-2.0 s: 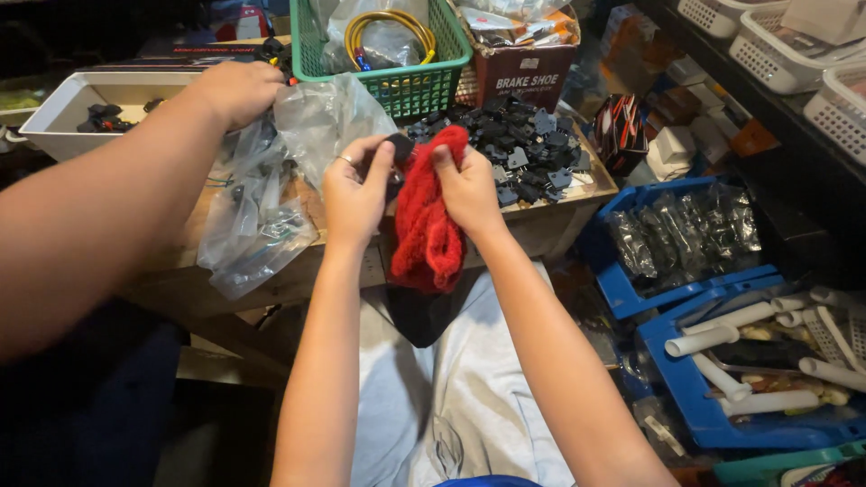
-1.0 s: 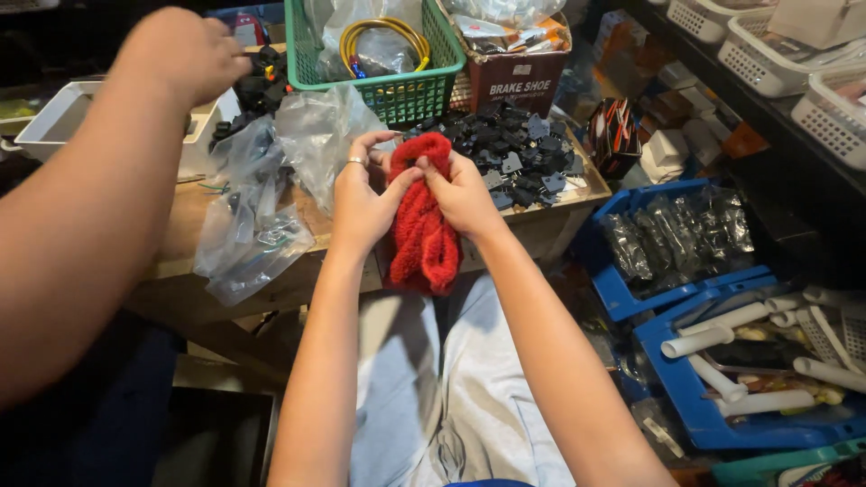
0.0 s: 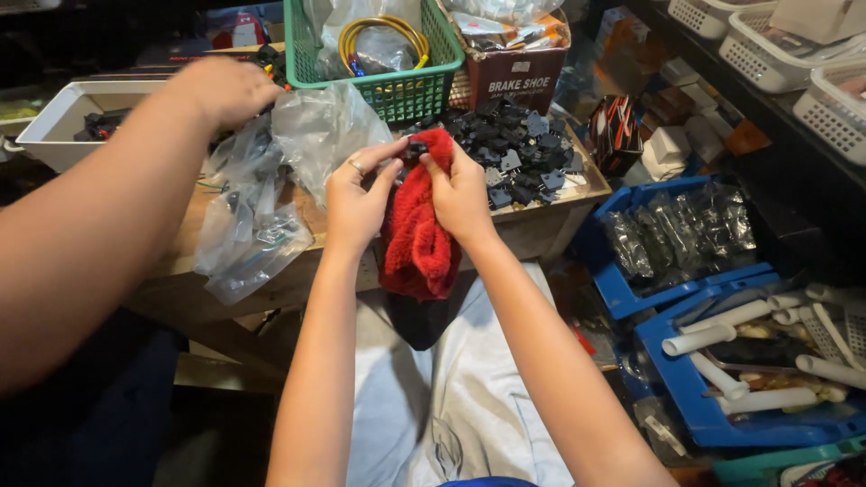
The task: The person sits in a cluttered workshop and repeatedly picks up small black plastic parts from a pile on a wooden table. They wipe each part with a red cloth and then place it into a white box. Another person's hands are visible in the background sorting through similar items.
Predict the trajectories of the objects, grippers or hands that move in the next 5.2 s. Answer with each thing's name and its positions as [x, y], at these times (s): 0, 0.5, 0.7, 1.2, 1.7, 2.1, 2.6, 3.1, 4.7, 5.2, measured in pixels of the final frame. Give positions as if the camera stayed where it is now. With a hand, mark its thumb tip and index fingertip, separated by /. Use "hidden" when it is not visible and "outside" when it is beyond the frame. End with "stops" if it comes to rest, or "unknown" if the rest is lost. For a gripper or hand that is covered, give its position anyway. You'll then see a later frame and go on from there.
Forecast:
red cloth: [418, 223] [421, 222] [420, 223] [422, 226] [418, 222] [421, 225] [425, 258] [421, 259] [421, 223] [458, 214]
small black plastic part: [415, 149] [412, 146] [410, 154] [408, 155] [393, 151] [382, 149] [493, 112] hidden hidden hidden
left hand: [400, 160]/[406, 141] [405, 163]/[401, 148] [406, 162]/[399, 147] [419, 175]/[409, 138] [404, 161]/[399, 137] [401, 159]/[379, 131] [496, 129]/[499, 102] [500, 114]/[509, 83] [327, 180]/[330, 191] unknown
right hand: [422, 152]/[418, 147] [416, 155]/[427, 152] [414, 159]/[430, 157] [417, 162]/[416, 157] [412, 163]/[415, 159] [410, 166]/[417, 166] [417, 182]/[424, 183] [417, 186]/[431, 197] [410, 165]/[417, 165] [456, 162]/[457, 169]

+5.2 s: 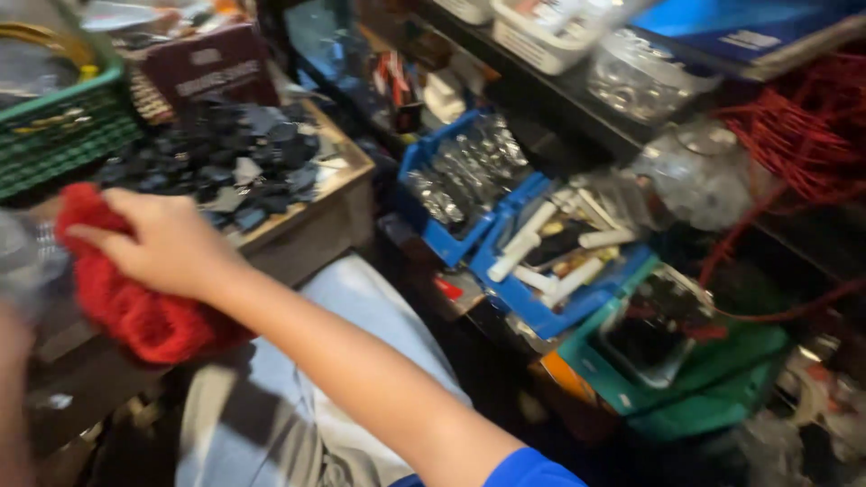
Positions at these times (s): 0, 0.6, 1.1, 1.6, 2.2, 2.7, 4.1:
red cloth: [135, 291] [72, 317] [96, 319] [111, 311] [91, 307] [120, 313] [110, 313]
right hand: [70, 236]/[106, 233] outside [24, 297]/outside [37, 246]/[30, 245] [48, 206]/[13, 218] [59, 243]/[25, 203] [67, 252]/[46, 221]

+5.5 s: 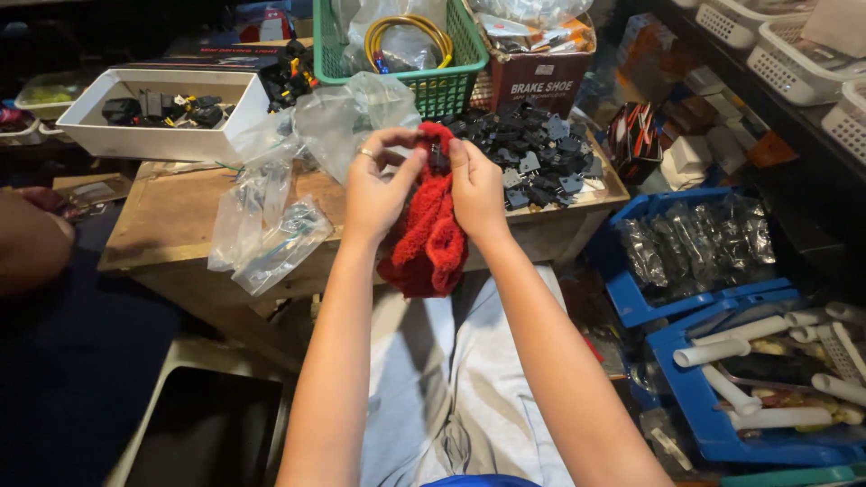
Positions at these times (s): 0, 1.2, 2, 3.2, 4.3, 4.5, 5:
small black plastic part: [438, 157] [430, 148] hidden [420, 154] [413, 158] stops
left hand: [425, 151]/[417, 137] [421, 154]/[432, 135] [431, 166]/[431, 148] [423, 164]/[408, 139] [425, 167]/[411, 139] [415, 175]/[420, 143] [427, 174]/[427, 147]
right hand: [455, 144]/[444, 164] [436, 157]/[435, 149] [443, 145]/[430, 148] [453, 141]/[435, 146] [462, 139]/[449, 145] [459, 141]/[447, 150] [457, 141]/[446, 152]

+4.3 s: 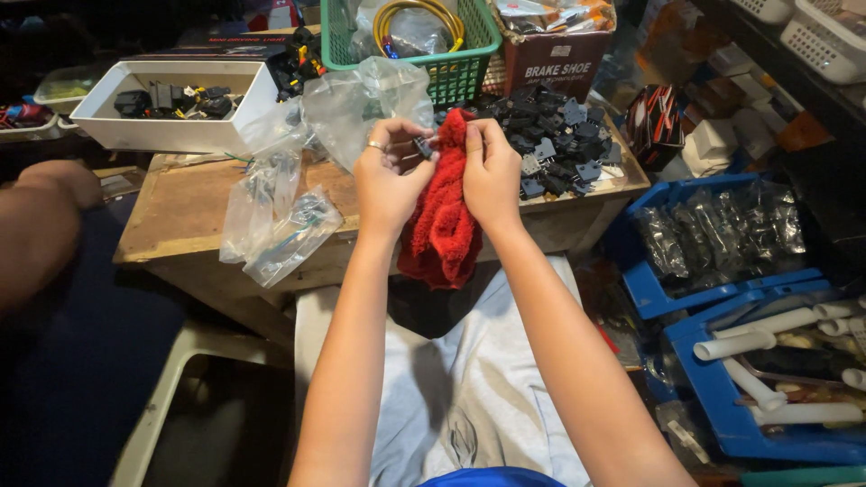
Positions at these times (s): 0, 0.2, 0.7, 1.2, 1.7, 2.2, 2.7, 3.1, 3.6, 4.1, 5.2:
red cloth: [441, 208] [440, 209] [442, 210] [442, 209] [442, 210] [441, 213] [442, 213] [442, 213] [447, 246] [449, 260] [498, 235]
small black plastic part: [425, 147] [425, 145] [428, 149] [433, 144] [435, 147] [432, 145] [426, 141] [407, 128] [516, 95] hidden hidden
left hand: [438, 157]/[423, 128] [427, 165]/[432, 131] [440, 164]/[439, 136] [442, 165]/[439, 122] [445, 163]/[442, 131] [449, 161]/[438, 129] [442, 155]/[429, 127] [423, 139]/[399, 110] [506, 100]/[522, 79] [507, 116]/[526, 110] [347, 148]/[352, 136]
right hand: [476, 127]/[463, 133] [473, 129]/[461, 138] [471, 129]/[459, 140] [440, 144]/[450, 134] [448, 140]/[450, 137] [453, 136]/[451, 139] [450, 136]/[450, 140] [447, 140]/[448, 143] [446, 164]/[454, 165] [447, 169]/[457, 171] [536, 214]/[576, 216]

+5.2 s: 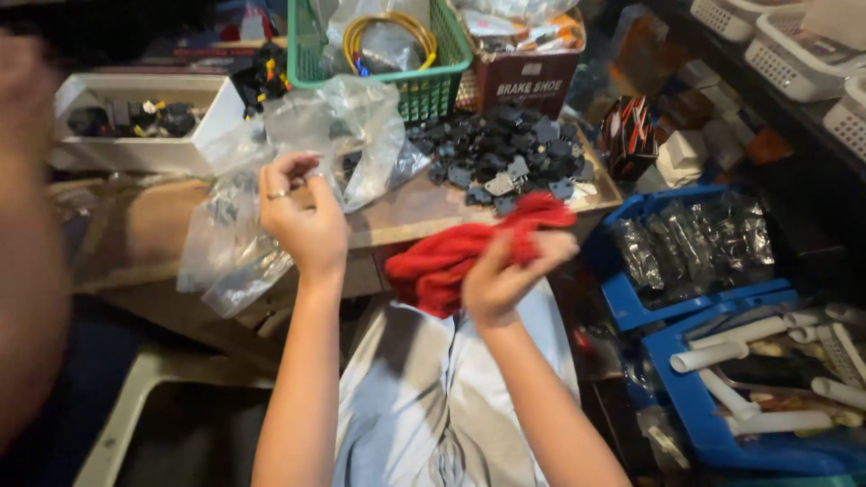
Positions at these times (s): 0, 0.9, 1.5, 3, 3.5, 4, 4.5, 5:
red cloth: [467, 257] [542, 244] [601, 223] [574, 268] [482, 296] [387, 248] stops
left hand: [309, 173]/[313, 162] [309, 176]/[313, 166] [508, 229]/[467, 148] [339, 166]/[352, 162] [351, 161]/[354, 166] [359, 166]/[364, 165] [361, 169]/[352, 164] [351, 157]/[346, 151]
right hand: [504, 234]/[542, 237] [587, 215]/[635, 219] [601, 151]/[617, 134] [630, 236]/[606, 212] [507, 251]/[504, 233] [359, 183]/[349, 160] [366, 175]/[358, 155] [370, 173]/[357, 156]

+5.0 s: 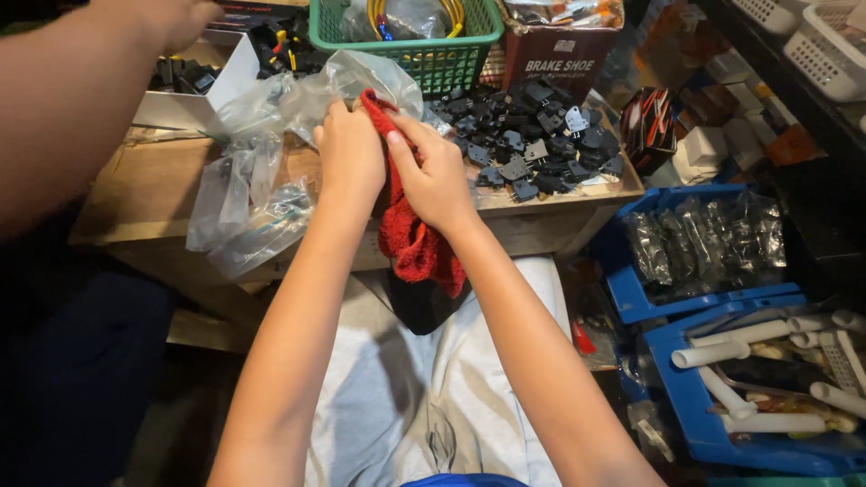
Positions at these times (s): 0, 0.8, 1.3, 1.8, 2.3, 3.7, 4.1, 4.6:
left hand: [372, 118]/[367, 112] [404, 138]/[378, 106] [408, 142]/[397, 103] [406, 149]/[381, 103] [397, 141]/[386, 100] [406, 145]/[403, 118] [411, 152]/[407, 120] [399, 131]/[402, 117]
right hand: [394, 134]/[383, 115] [421, 118]/[402, 105] [412, 125]/[415, 103] [416, 132]/[418, 119] [400, 134]/[405, 115] [407, 119]/[417, 102] stops

